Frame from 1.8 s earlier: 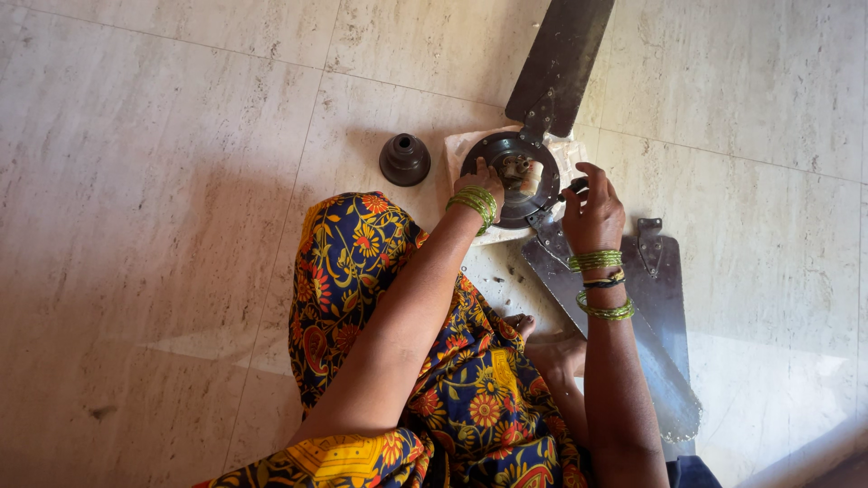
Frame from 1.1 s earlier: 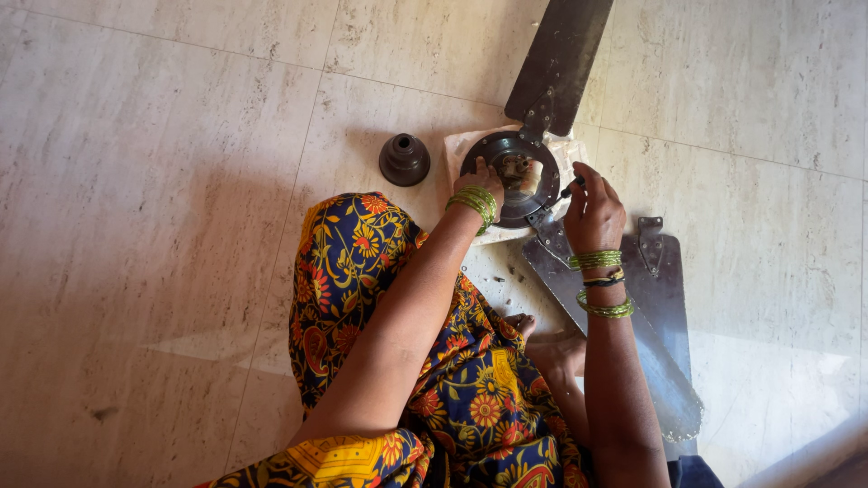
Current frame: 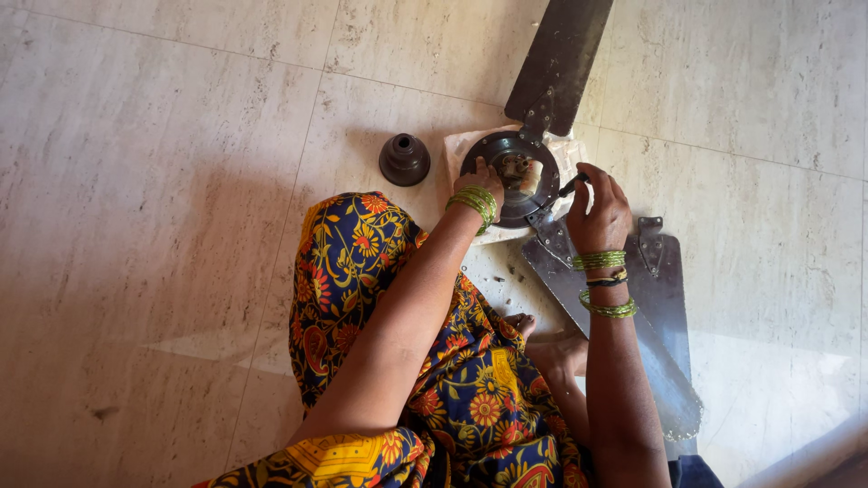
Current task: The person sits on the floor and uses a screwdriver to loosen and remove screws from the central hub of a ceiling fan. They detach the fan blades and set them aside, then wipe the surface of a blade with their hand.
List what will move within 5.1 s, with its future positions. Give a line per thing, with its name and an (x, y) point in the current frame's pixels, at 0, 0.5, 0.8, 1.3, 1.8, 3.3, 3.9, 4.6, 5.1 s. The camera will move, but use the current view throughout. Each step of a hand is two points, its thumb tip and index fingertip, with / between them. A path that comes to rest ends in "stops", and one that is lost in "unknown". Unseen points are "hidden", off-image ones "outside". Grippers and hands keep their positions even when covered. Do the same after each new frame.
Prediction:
black-handled screwdriver: (563, 192) (562, 195) (587, 184) (564, 220) (564, 216) (550, 211) (549, 213) hidden hidden
right hand: (582, 180)/(582, 163) (574, 184)/(573, 166) (599, 183)/(593, 163) (540, 229)/(574, 201) (547, 219)/(558, 212) (541, 212)/(550, 208) (546, 219)/(548, 211) (540, 218)/(549, 215) (541, 221)/(548, 220)

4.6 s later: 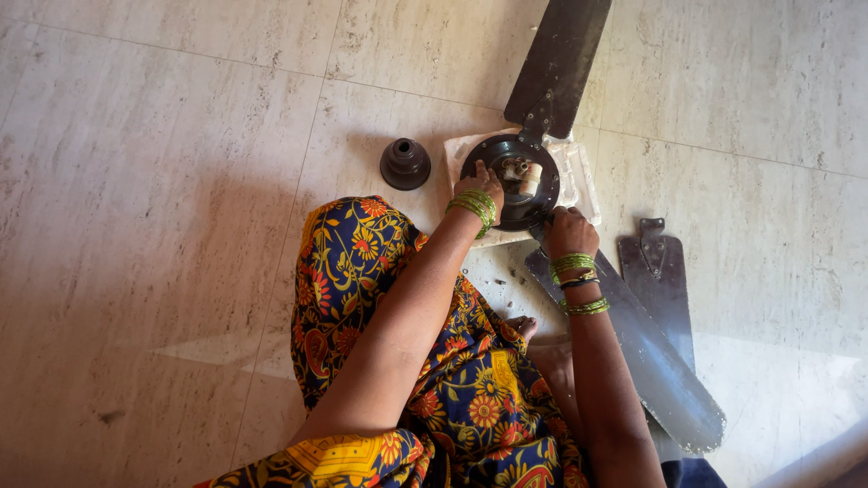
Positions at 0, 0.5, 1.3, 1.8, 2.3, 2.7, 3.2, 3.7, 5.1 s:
black-handled screwdriver: hidden hidden hidden hidden hidden (552, 231) (563, 223) (510, 266) hidden
dark brown fan blade: (631, 342) (635, 345) (637, 353) (632, 351) (628, 352) (631, 352) (632, 345) (638, 351) (698, 372)
left hand: (489, 219)/(487, 165) (489, 219)/(487, 166) (498, 227)/(490, 179) (516, 251)/(511, 238) (537, 248)/(537, 252) (531, 250)/(531, 251) (529, 251)/(528, 244) (531, 213)/(527, 212) (510, 183)/(495, 160)
right hand: (544, 223)/(553, 219) (545, 226)/(552, 225) (551, 230)/(550, 232) (540, 232)/(548, 229) (544, 234)/(555, 230) (543, 233)/(554, 231) (553, 222)/(560, 221) (513, 276)/(509, 270) (697, 272)/(703, 286)

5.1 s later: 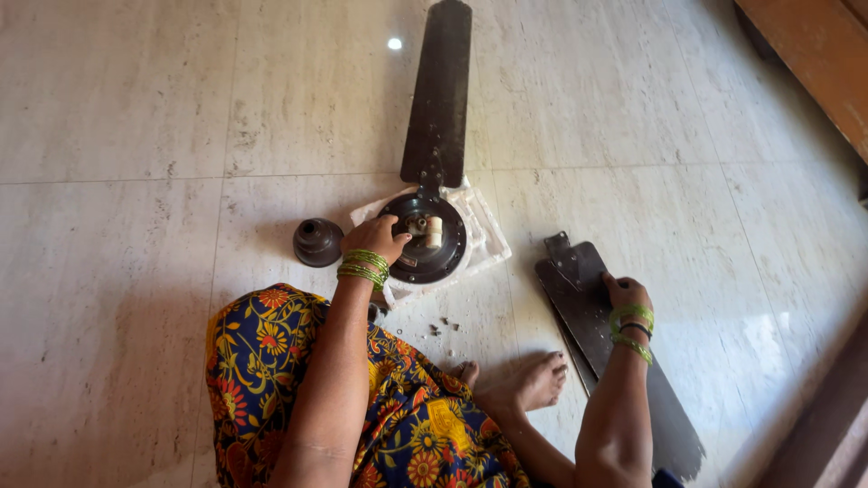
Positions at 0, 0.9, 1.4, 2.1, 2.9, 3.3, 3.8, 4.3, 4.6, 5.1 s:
black-handled screwdriver: hidden (515, 252) (505, 287) (475, 296) hidden hidden hidden hidden (507, 331) (458, 285)
dark brown fan blade: (627, 363) (611, 351) stops
dark brown fan blade: (439, 95) (439, 95) (552, 142) (588, 198) (609, 257) (610, 314) (603, 331) (603, 331) (603, 331) (603, 347)
round dark fan motor hub: (422, 237) (431, 238) (440, 231) (435, 232) (438, 224) (446, 233) stops
white foam packing block: (433, 241) (442, 243) (452, 242) (442, 251) (440, 246) (447, 250) (440, 249) (440, 249) (440, 249) (445, 243)
left hand: (409, 234)/(392, 216) (403, 226)/(372, 232) (390, 194)/(379, 196) (390, 215)/(357, 224) (405, 207)/(378, 207) (410, 210)/(389, 210) (498, 339)/(516, 330) (485, 469)/(520, 447) (486, 469)/(528, 435) (465, 226)/(456, 203)
right hand: (602, 272)/(612, 282) (502, 250)/(516, 241) (491, 285)/(505, 290) (459, 294)/(474, 316) (477, 214)/(488, 222) (484, 246)/(498, 241) (548, 264)/(549, 253) (451, 331)/(452, 300) (438, 314)/(454, 312) (454, 288)/(455, 280)

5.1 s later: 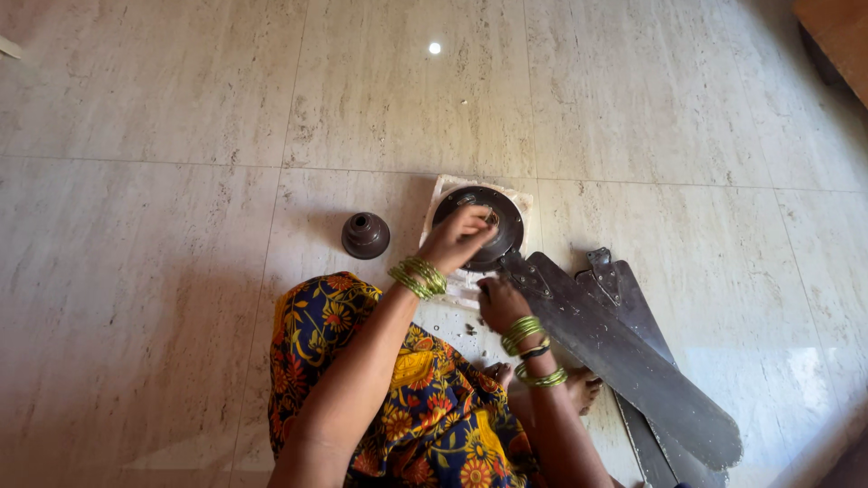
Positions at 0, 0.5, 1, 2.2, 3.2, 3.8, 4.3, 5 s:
black-handled screwdriver: (484, 287) (550, 234) (544, 224) (534, 227) (532, 225) stops
dark brown fan blade: (628, 361) (621, 337) stops
round dark fan motor hub: (479, 229) (476, 209) stops
white foam packing block: (476, 244) (475, 223) stops
left hand: (501, 229)/(493, 206) (468, 259)/(449, 212) (466, 271)/(457, 231) stops
right hand: (480, 290)/(482, 282) (564, 222)/(572, 212) (557, 221)/(563, 213) (552, 227)/(544, 210) (538, 226)/(545, 208) (538, 218)/(545, 205) stops

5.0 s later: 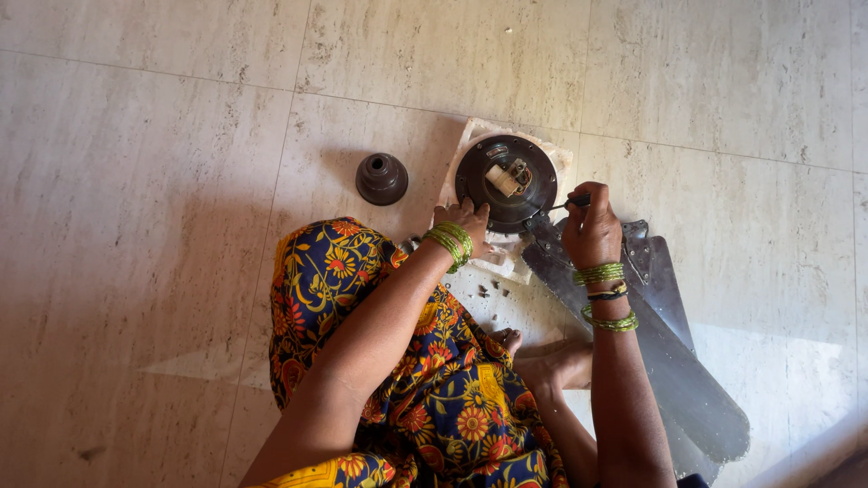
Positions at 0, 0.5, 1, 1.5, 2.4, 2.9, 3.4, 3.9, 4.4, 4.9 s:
right hand: (573, 205)/(582, 191) (571, 206)/(581, 189) (571, 205)/(578, 193) (572, 203)/(582, 185) (567, 204)/(576, 183) (563, 202)/(574, 186) (559, 208)/(571, 190) (572, 201)/(573, 174) stops

